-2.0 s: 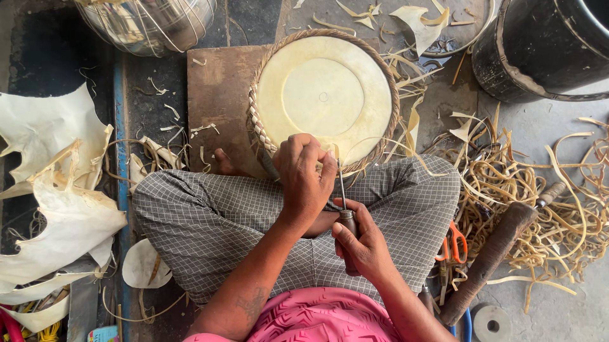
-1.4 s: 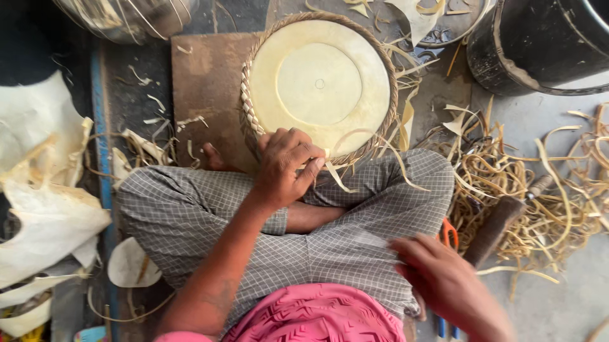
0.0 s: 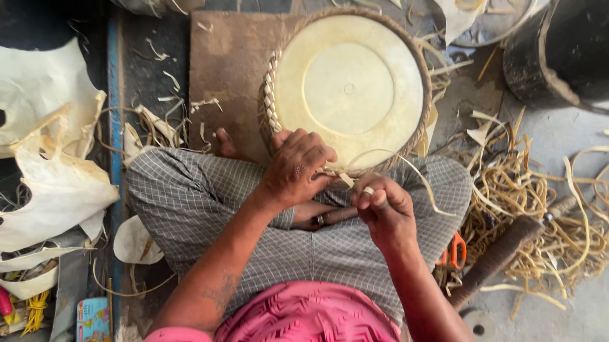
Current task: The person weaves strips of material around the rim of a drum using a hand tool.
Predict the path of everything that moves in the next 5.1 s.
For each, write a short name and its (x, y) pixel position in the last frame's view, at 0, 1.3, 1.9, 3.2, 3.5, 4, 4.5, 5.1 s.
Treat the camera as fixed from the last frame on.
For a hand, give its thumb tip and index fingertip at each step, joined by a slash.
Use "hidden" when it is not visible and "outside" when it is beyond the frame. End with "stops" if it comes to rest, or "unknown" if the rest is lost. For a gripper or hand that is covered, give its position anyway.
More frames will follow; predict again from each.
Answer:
wooden-handled awl: (328, 219) (398, 156) (366, 182) (364, 226) (354, 227) (355, 236) stops
pale hide lacing strip: (404, 160) (404, 160) (404, 160) (404, 160) (404, 160) (372, 190) (392, 169) (364, 196)
left hand: (338, 178)/(334, 157) (343, 176)/(332, 160) (341, 172)/(331, 159) (350, 173)/(338, 165) (348, 158)/(339, 157) (361, 167)/(359, 163) (360, 177)/(347, 168) (375, 221)/(362, 227)
right hand: (380, 191)/(367, 205) (467, 183)/(497, 157) (381, 219)/(395, 214) (356, 236)/(370, 205) (363, 237)/(361, 203) (419, 200)/(390, 199) (419, 185)/(413, 170) (378, 227)/(382, 220)

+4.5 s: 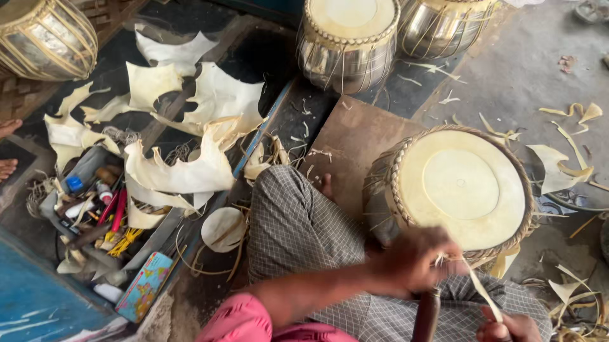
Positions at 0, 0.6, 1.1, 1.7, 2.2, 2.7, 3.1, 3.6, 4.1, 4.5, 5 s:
wooden-handled awl: (428, 314) (428, 314) (428, 314) (440, 321) (433, 320) outside (435, 326) (401, 297) stops
pale hide lacing strip: (481, 288) (503, 278) (512, 258) (498, 235) (495, 240) (489, 244) (489, 244) (489, 244) (503, 281) (492, 270) (474, 287)
left hand: (466, 272)/(453, 260) (466, 317)/(448, 318) (468, 290)/(457, 287) (445, 244)/(439, 239) (449, 248)/(444, 243) (458, 263)/(453, 257) (449, 255)/(446, 251) (447, 253)/(443, 249) (437, 252)/(440, 246) (433, 262)/(441, 254) (440, 262)/(444, 253)
right hand: (499, 321)/(495, 303) (469, 325)/(476, 318) (466, 332)/(458, 334) (435, 323)/(440, 302) (432, 323)/(436, 302) outside/(464, 332) (413, 330)/(404, 310) (463, 316)/(462, 309) outside (515, 322)/(492, 318) outside

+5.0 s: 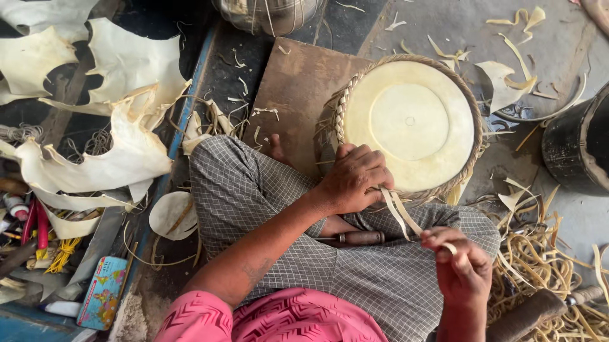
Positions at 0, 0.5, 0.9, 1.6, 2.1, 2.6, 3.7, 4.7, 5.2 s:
drum with cream skin and braided rim: (407, 127) (407, 127) (407, 117) (425, 88) (427, 84) (431, 82) (413, 126) stops
wooden-handled awl: (357, 238) (357, 238) (351, 234) (454, 175) (438, 166) (439, 158) (386, 215) stops
pale hide lacing strip: (411, 221) (433, 217) stops
left hand: (386, 197)/(387, 187) (381, 202)/(386, 189) (394, 187)/(396, 177) (445, 107)/(447, 93) (443, 91)/(441, 91) (441, 97)/(438, 97) (400, 189)/(399, 187) (384, 188)/(381, 182) (395, 180)/(392, 176)
right hand: (463, 258)/(443, 260) (438, 234)/(442, 228) (360, 245)/(353, 227) (448, 191)/(462, 173) (423, 172)/(449, 154) (423, 169)/(444, 149) (396, 226)/(394, 216) (350, 283)/(312, 257) (315, 294)/(319, 283)

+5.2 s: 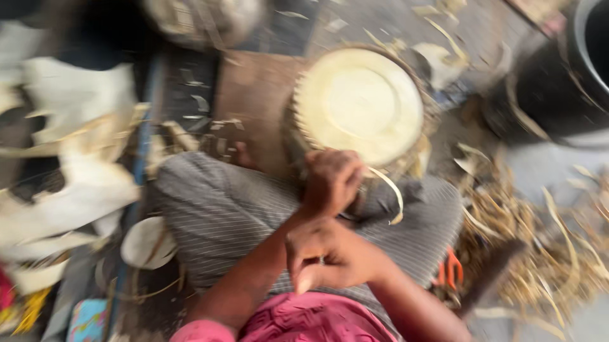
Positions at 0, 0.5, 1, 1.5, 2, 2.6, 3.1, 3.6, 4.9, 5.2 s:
drum with cream skin and braided rim: (358, 107) (358, 107) (358, 107) (358, 107) (358, 107) (364, 91) (371, 93) (363, 111) stops
wooden-handled awl: (356, 201) (356, 201) (356, 201) hidden hidden (370, 177) (344, 224) stops
pale hide lacing strip: hidden (368, 172) (366, 173) (371, 173) (370, 177) hidden hidden hidden (360, 181) (368, 188)
left hand: (362, 169)/(358, 165) (369, 171)/(363, 169) (374, 178)/(369, 175) (371, 186)/(371, 179) (370, 185)/(365, 180) (384, 120)/(382, 113) (376, 136)/(375, 135) (360, 181)/(360, 181) (357, 181)/(367, 163) (365, 186)/(369, 167)
right hand: (304, 286)/(306, 277) (349, 276)/(353, 278) (364, 230)/(369, 236) (380, 183)/(381, 176) (382, 185)/(387, 179) (363, 175)/(369, 156) (353, 229)/(344, 214) (351, 224)/(349, 210) (354, 202)/(359, 206) (349, 235)/(349, 225)

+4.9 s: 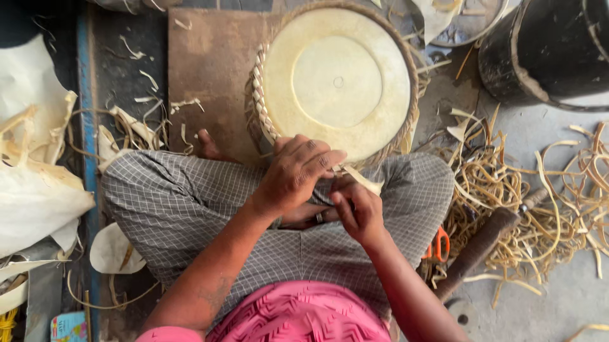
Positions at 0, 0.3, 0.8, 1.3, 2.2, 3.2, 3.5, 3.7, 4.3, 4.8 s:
drum with cream skin and braided rim: (336, 86) (336, 86) (332, 67) (336, 51) (340, 63) (330, 87) stops
wooden-handled awl: (325, 217) (327, 214) (362, 211) (380, 168) (360, 175) (338, 200) stops
pale hide lacing strip: (339, 172) (348, 180) hidden hidden hidden hidden hidden hidden hidden hidden
pale hide lacing strip: (364, 181) (364, 181) (364, 181) (364, 181) hidden (375, 220) (376, 155) (357, 156) (349, 153) (352, 168)
left hand: (335, 170)/(346, 151) (345, 176)/(348, 156) (347, 114)/(339, 89) (364, 110)/(348, 79) (371, 117)/(355, 103) (342, 157)/(338, 152) (345, 157)/(340, 153) (359, 176)/(355, 158) (341, 159)/(342, 152) (334, 158)/(332, 149)
right hand: (335, 191)/(340, 195) (333, 221)/(332, 211) (357, 225)/(357, 197) (376, 182)/(390, 151) (343, 181)/(363, 145) (397, 240)/(391, 232) (384, 183)/(385, 176) (365, 169)/(362, 160) (364, 168)/(366, 164) (369, 166)/(369, 159)

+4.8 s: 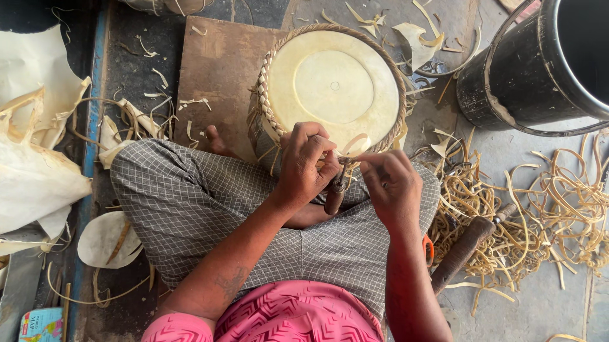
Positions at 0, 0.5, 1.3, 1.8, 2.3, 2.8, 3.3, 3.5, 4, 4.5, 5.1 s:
drum with cream skin and braided rim: (331, 93) (331, 93) (331, 93) (341, 81) (340, 74) (337, 88) (329, 93) stops
wooden-handled awl: (336, 192) (336, 192) (336, 192) (335, 171) (351, 166) (322, 219) (326, 212) (326, 212) (326, 212) (328, 218) (546, 146)
pale hide lacing strip: (356, 143) (353, 145) (353, 140) (408, 80) (408, 80) (374, 139) (357, 169) (343, 164) (328, 181) (319, 190) (319, 190)
left hand: (333, 155)/(332, 145) (337, 157)/(333, 152) (344, 161)/(341, 157) (362, 119)/(360, 113) (361, 103)/(362, 90) (350, 148)/(352, 149) (341, 169)/(343, 153) (338, 165)/(344, 155) (334, 166)/(341, 160) (327, 166)/(335, 154) (329, 142)/(327, 137)
right hand: (363, 163)/(363, 158) (348, 135)/(346, 128) (361, 166)/(368, 162) (329, 165)/(354, 148) (341, 174)/(346, 153) (326, 222)/(316, 213) (346, 184)/(352, 177) (330, 178)/(342, 182) (347, 198)/(345, 200) (330, 222)/(330, 210) (517, 180)/(518, 140)

